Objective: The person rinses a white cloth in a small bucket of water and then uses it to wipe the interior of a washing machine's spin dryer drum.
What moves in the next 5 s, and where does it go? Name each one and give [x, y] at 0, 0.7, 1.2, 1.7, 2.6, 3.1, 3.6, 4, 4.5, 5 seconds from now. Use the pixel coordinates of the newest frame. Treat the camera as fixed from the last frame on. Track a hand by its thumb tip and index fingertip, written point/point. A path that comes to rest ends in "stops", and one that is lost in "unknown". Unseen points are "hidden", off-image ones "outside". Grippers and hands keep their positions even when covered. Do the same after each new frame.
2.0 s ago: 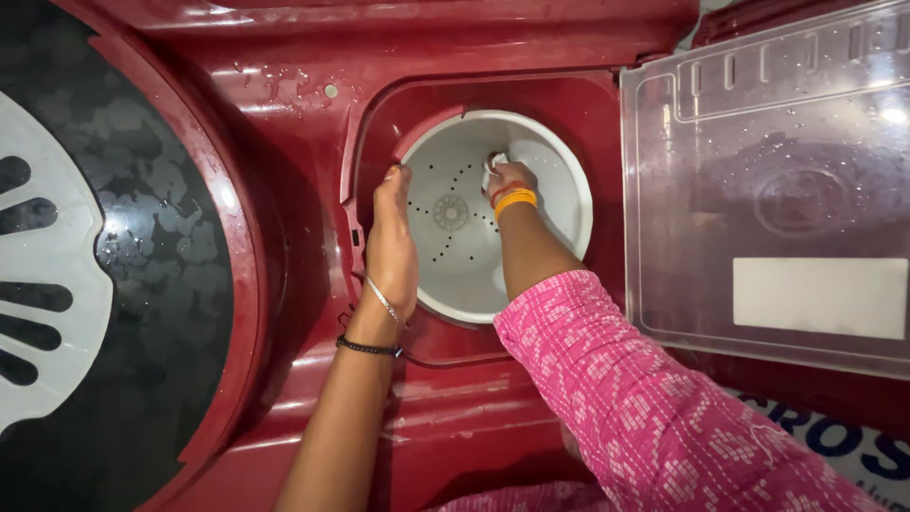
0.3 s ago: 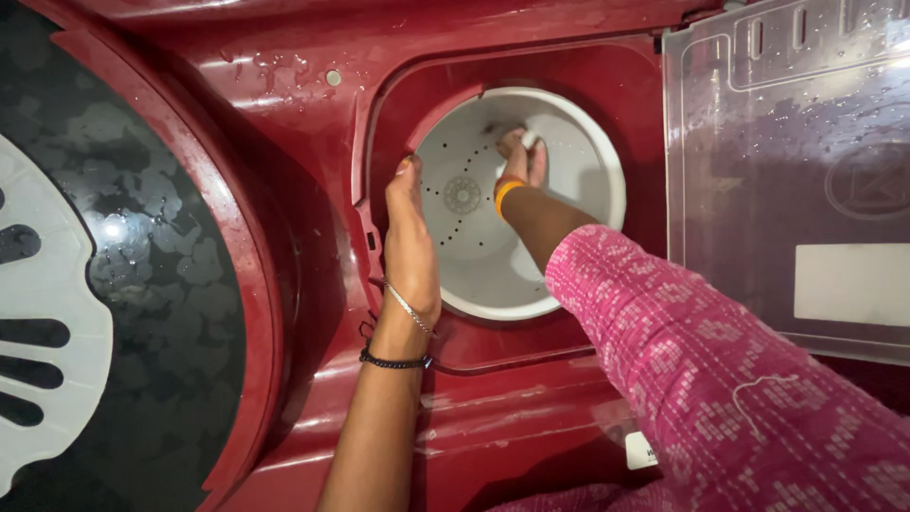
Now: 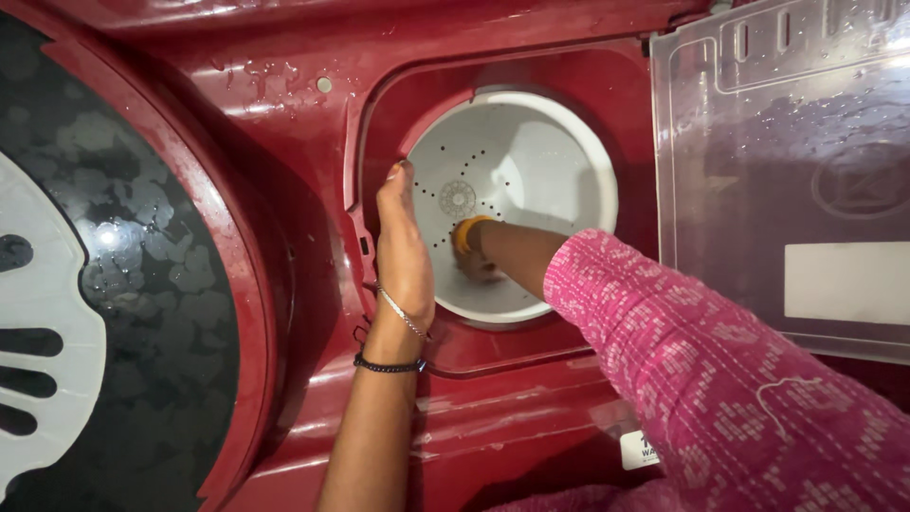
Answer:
white cloth: [514, 146] [508, 150] [488, 142] [467, 134] [470, 167] [471, 182] [451, 231] [467, 159] [463, 140] [498, 145]
left hand: [388, 180]/[403, 163] [391, 172]/[404, 154] [398, 171]/[409, 152] [396, 170]/[408, 153] [397, 161]/[410, 150] [399, 160]/[413, 143] [400, 160]/[410, 148] [402, 157]/[411, 149] [399, 161]/[407, 153] [399, 164]/[409, 150]
right hand: [448, 230]/[438, 215] [516, 135]/[514, 129] [412, 223]/[409, 222] [465, 132]/[466, 126] [417, 238]/[405, 225] [488, 168]/[496, 157] [455, 219]/[454, 206] [459, 186]/[451, 163] [460, 173]/[469, 153] [472, 180]/[475, 169]

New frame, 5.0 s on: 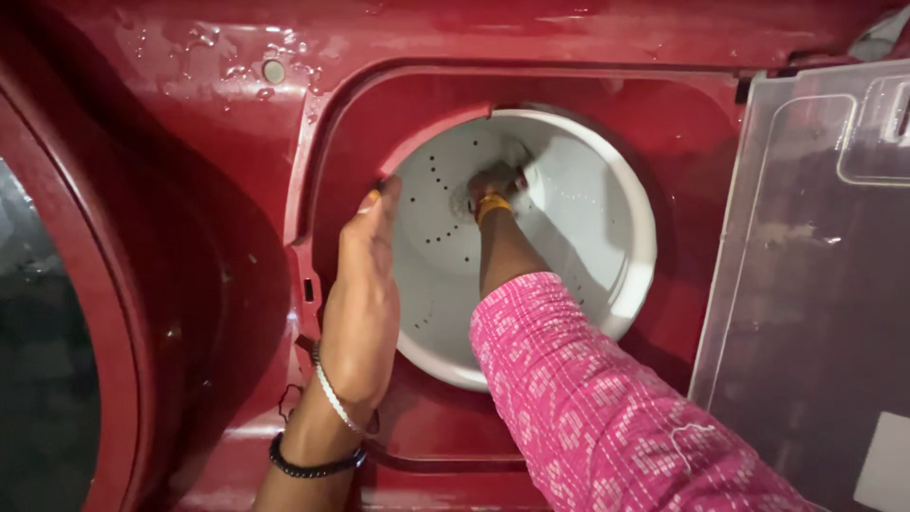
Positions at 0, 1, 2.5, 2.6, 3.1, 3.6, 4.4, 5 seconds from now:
white cloth: [518, 166] [483, 156] [490, 157] [461, 148] [416, 204] [518, 204] [493, 171] [448, 159]
left hand: [362, 219]/[391, 189] [359, 211]/[390, 187] [407, 234]/[420, 197] [405, 230]/[414, 191] [394, 227]/[409, 192] [391, 228]/[405, 197] [395, 227]/[410, 193] [393, 244]/[415, 213]
right hand: [482, 200]/[488, 187] [462, 194]/[467, 185] [458, 176]/[463, 170] [436, 181]/[444, 169] [410, 222]/[428, 210] [472, 197]/[488, 200] [490, 180]/[494, 186] [452, 151]/[440, 151]

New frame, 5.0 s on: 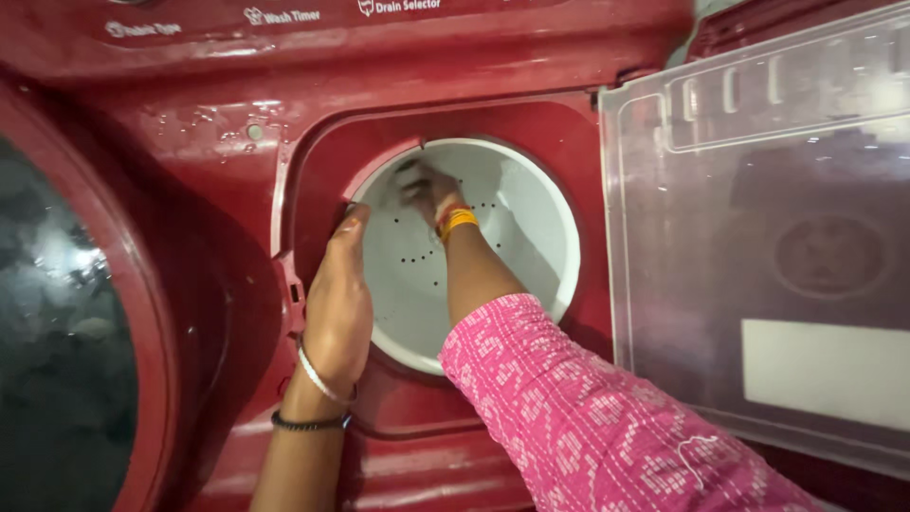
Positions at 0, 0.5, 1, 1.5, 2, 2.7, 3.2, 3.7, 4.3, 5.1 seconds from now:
white cloth: [408, 178] [432, 168] [461, 155] [423, 348] [402, 199] [438, 227] [366, 285] [445, 208] [537, 204] [545, 270]
left hand: [344, 232]/[365, 212] [333, 240]/[359, 216] [333, 254]/[358, 222] [286, 375]/[370, 293] [359, 358]/[339, 283] [328, 346]/[340, 295] [364, 346]/[314, 278] [379, 369]/[338, 310] [382, 385]/[345, 345] [382, 385]/[345, 347]
right hand: [411, 170]/[400, 172] [388, 256]/[389, 254] [461, 144]/[455, 135] [410, 339]/[397, 328] [388, 208]/[390, 176] [452, 249]/[456, 222] [384, 282]/[361, 256] [414, 281]/[397, 259] [514, 270]/[506, 226] [525, 307]/[523, 295]

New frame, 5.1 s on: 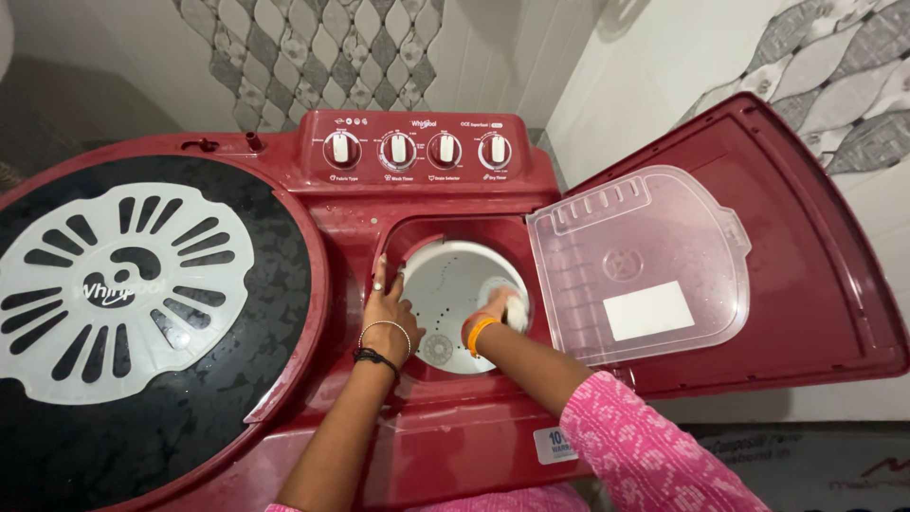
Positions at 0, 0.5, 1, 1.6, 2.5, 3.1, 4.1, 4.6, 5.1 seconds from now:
white cloth: [513, 309] [444, 288] [451, 375] [446, 266] [422, 276] [427, 271] [436, 272] [457, 274] [478, 277]
left hand: [425, 332]/[401, 320] [413, 322]/[404, 317] [412, 308]/[418, 269] [407, 307]/[418, 265] [416, 302]/[420, 276] [412, 302]/[416, 275] [413, 305]/[403, 294] [412, 310]/[401, 299] [410, 316]/[396, 316]
right hand: [503, 334]/[502, 328] [448, 286]/[441, 288] [434, 363]/[429, 365] [443, 261]/[445, 255] [418, 282]/[416, 275] [431, 271]/[433, 268] [431, 295]/[433, 291] [465, 366]/[470, 369] [483, 261]/[479, 260]

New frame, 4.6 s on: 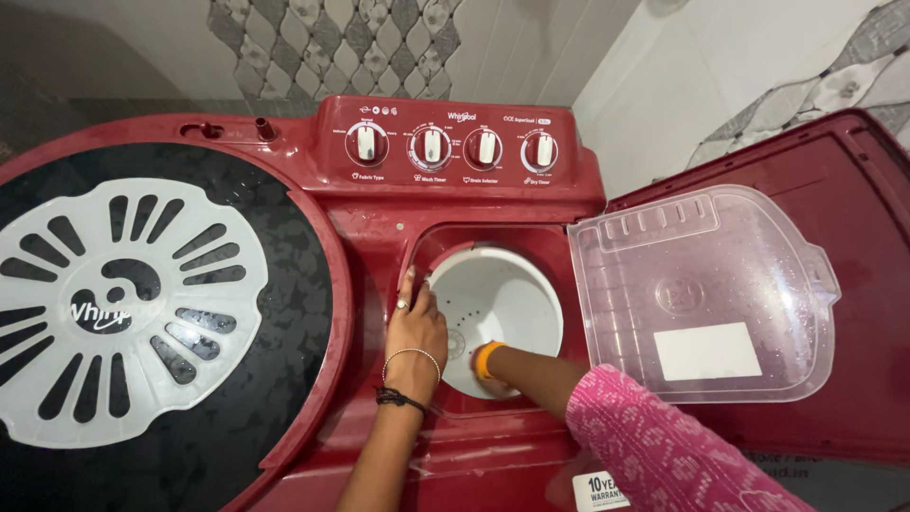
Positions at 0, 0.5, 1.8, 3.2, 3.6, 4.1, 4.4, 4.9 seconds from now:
white cloth: [475, 271] [498, 275] [443, 281] [509, 284] [509, 292] [509, 301] [467, 285] [491, 398]
left hand: [439, 328]/[426, 313] [437, 335]/[420, 332] [442, 345]/[418, 339] [455, 350]/[424, 340] [439, 347]/[429, 344] [437, 341]/[421, 341] stops
right hand: [479, 369]/[483, 371] [505, 259]/[500, 257] [443, 270]/[449, 255] [497, 313]/[494, 294] [448, 366]/[444, 361] [510, 289]/[505, 283] [462, 273]/[458, 269] [473, 383]/[470, 384]

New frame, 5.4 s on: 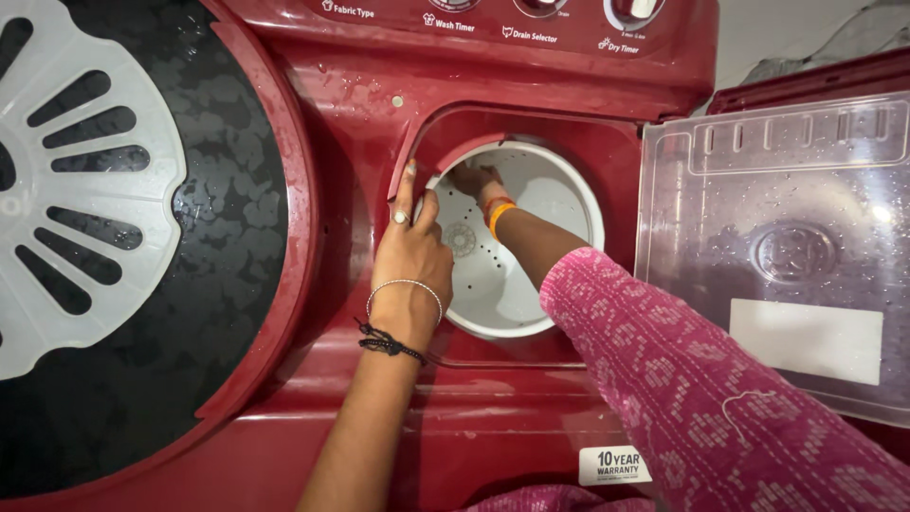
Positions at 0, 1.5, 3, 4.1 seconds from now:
white cloth: [462, 171] hidden [513, 194] [506, 192]
left hand: [440, 265]/[420, 253] [448, 270]/[425, 259] [443, 277]/[423, 267] [449, 258]/[457, 227]
right hand: [476, 152]/[467, 146] [433, 278]/[425, 285] [516, 244]/[515, 226] [505, 197]/[501, 175]

